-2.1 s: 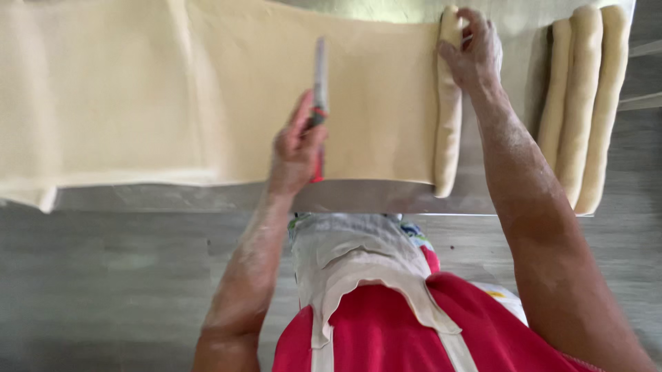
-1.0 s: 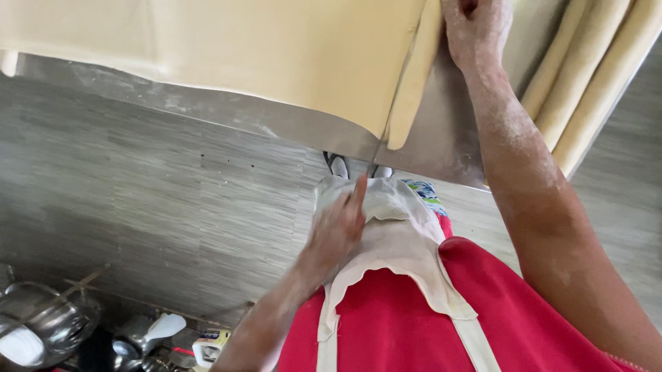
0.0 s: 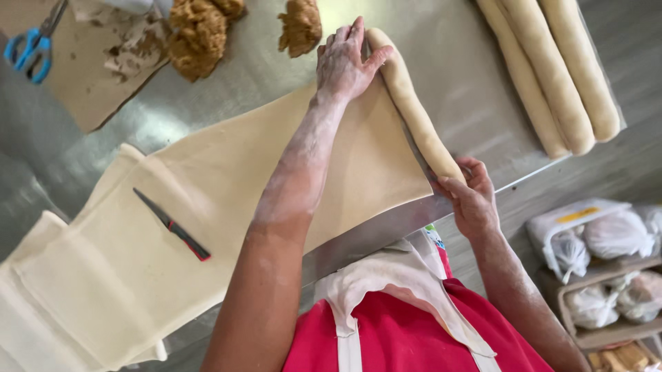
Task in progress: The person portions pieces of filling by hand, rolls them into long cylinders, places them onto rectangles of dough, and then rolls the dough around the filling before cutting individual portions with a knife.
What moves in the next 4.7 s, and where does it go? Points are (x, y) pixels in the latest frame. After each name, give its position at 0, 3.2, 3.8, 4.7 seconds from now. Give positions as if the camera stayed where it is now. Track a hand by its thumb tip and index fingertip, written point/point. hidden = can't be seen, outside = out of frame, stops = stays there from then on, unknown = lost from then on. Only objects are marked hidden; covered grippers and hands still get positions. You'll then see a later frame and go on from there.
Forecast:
filled dough roll: (414, 109) (520, 37) (520, 37) hidden
piece of brown filling: (300, 26) (335, 47) (338, 25) (383, 102)
left hand: (389, 49)/(356, 17) (342, 67)/(330, 28) (302, 48)/(297, 7) (354, 102)/(363, 79)
right hand: (445, 176)/(454, 157) (331, 58)/(337, 14) (367, 48)/(372, 1) (416, 192)/(423, 183)

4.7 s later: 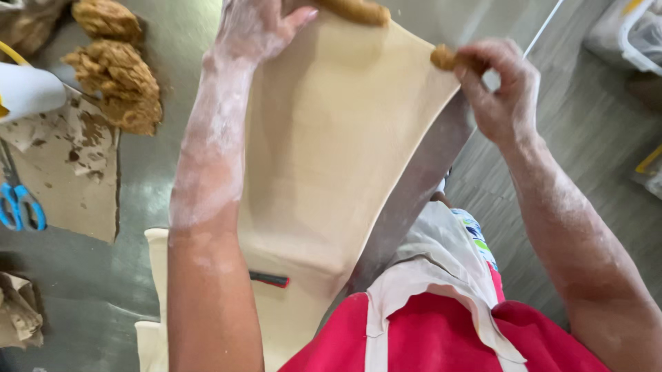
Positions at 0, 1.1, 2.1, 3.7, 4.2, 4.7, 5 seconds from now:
knife with red and black handle: (259, 277) (259, 277) (259, 277) (259, 277) (259, 277) (259, 277) (224, 259)
long pale dough sheet: (305, 186) (305, 186) (305, 186) (310, 176) (285, 195) (284, 221) (284, 221)
filled dough roll: hidden hidden hidden outside (368, 64) (353, 49) (368, 58)
piece of brown filling: (352, 8) (344, 13) (367, 47) hidden hidden hidden hidden
left hand: (321, 34)/outside (300, 1)/outside (351, 51)/(359, 8) (358, 26)/outside (318, 57)/(327, 17) (244, 199)/(199, 183) (277, 249)/(233, 264)
right hand: (456, 84)/(459, 68) (363, 44)/(368, 8) (386, 64)/(391, 29) (413, 32)/(431, 3) (406, 110)/(413, 70) (425, 116)/(440, 72) (410, 56)/(405, 17)

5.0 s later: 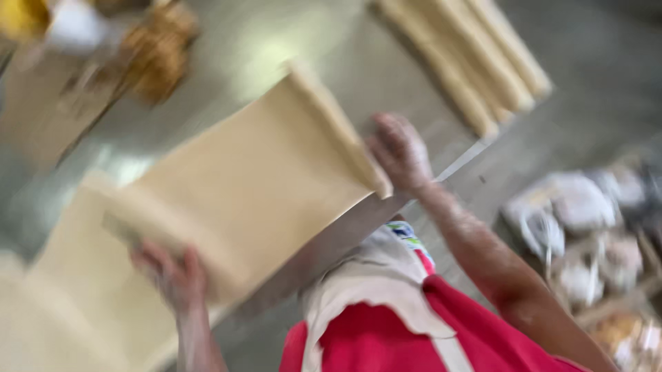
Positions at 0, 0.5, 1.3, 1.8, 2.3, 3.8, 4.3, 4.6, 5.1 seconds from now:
knife with red and black handle: (134, 238) (241, 200) (340, 149) (261, 301) (143, 257) stops
filled dough roll: (339, 126) (339, 126) (339, 126) (339, 126) (345, 124) (474, 39) hidden hidden hidden
left hand: (192, 254)/(138, 250) (260, 212)/(241, 203) (370, 179)/(340, 161) (277, 315)/(242, 316) (308, 78)/(277, 65) (140, 3)/(126, 11) unknown
right hand: (373, 142)/(378, 117) (351, 114)/(341, 84) (329, 105)/(316, 79) (343, 104)/(330, 79) (382, 199)/(392, 182) (533, 124)/(524, 118) (466, 141)/(473, 120) (430, 150)/(436, 127) (284, 99)/(273, 83)

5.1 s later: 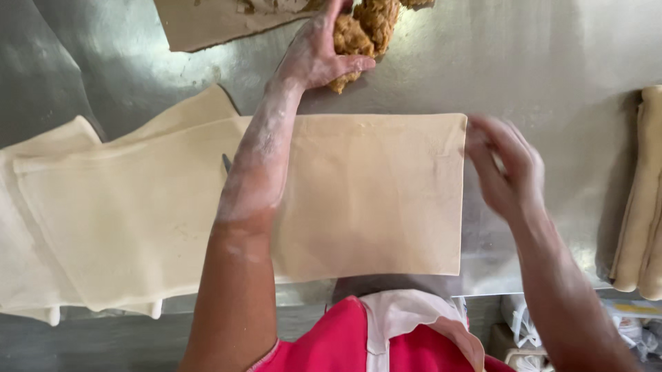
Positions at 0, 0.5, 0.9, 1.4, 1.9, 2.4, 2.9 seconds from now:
piece of brown filling: (350, 43) (351, 71) (378, 90) (376, 55) (542, 175) (551, 222) hidden
large lump of brown filling: (381, 21) (378, 30) (446, 64) (497, 45) (497, 45) (497, 45) hidden
left hand: (374, 72)/outside (366, 91)/(346, 34) (393, 111)/(384, 61) (381, 65)/(381, 44) (524, 169)/(552, 165) (596, 221)/(591, 180) unknown
right hand: (475, 152)/(476, 129) (384, 65)/(387, 28) (467, 51)/(458, 38) (529, 67)/(536, 45) (579, 250)/(596, 234) outside/(605, 371) (527, 364)/(544, 353)

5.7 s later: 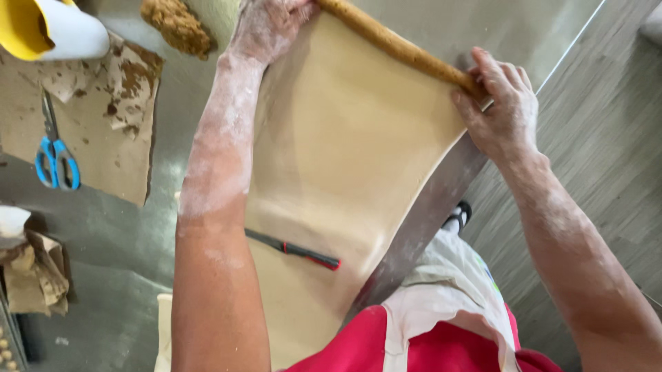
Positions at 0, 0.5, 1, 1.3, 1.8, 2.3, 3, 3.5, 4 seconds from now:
knife with red and black handle: (288, 247) (288, 247) (288, 247) (288, 247) (288, 247) (288, 247) (328, 168) (288, 83) (493, 203)
long pale dough sheet: (316, 196) (316, 196) (316, 196) (310, 210) (298, 224) (293, 253) stops
filled dough roll: hidden hidden hidden (378, 85) (356, 123) (344, 99) (366, 113) stops
left hand: (314, 1)/outside (424, 87)/(446, 45) (387, 38)/(383, 8) (358, 82)/(359, 48) (326, 85)/(334, 56) (259, 167)/(230, 145) (341, 171)/(299, 172) (319, 90)/(283, 92) (542, 234)/(489, 222)
right hand: (463, 99)/(476, 62) (467, 88)/(474, 63) (419, 61)/(432, 18) (403, 111)/(402, 81) (392, 153)/(393, 108) (426, 161)/(429, 127) (329, 88)/(302, 59) (316, 82)/(289, 58) (308, 87)/(289, 73)

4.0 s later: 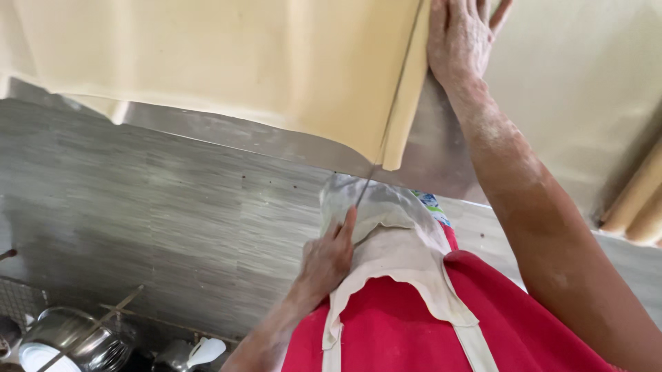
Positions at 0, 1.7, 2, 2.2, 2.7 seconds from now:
knife with red and black handle: (359, 202) outside stops
filled dough roll: (414, 72) outside outside hidden hidden
large lump of brown filling: hidden outside outside (571, 43) hidden
right hand: outside outside outside (639, 247)/(643, 246) (509, 270)/(533, 281)

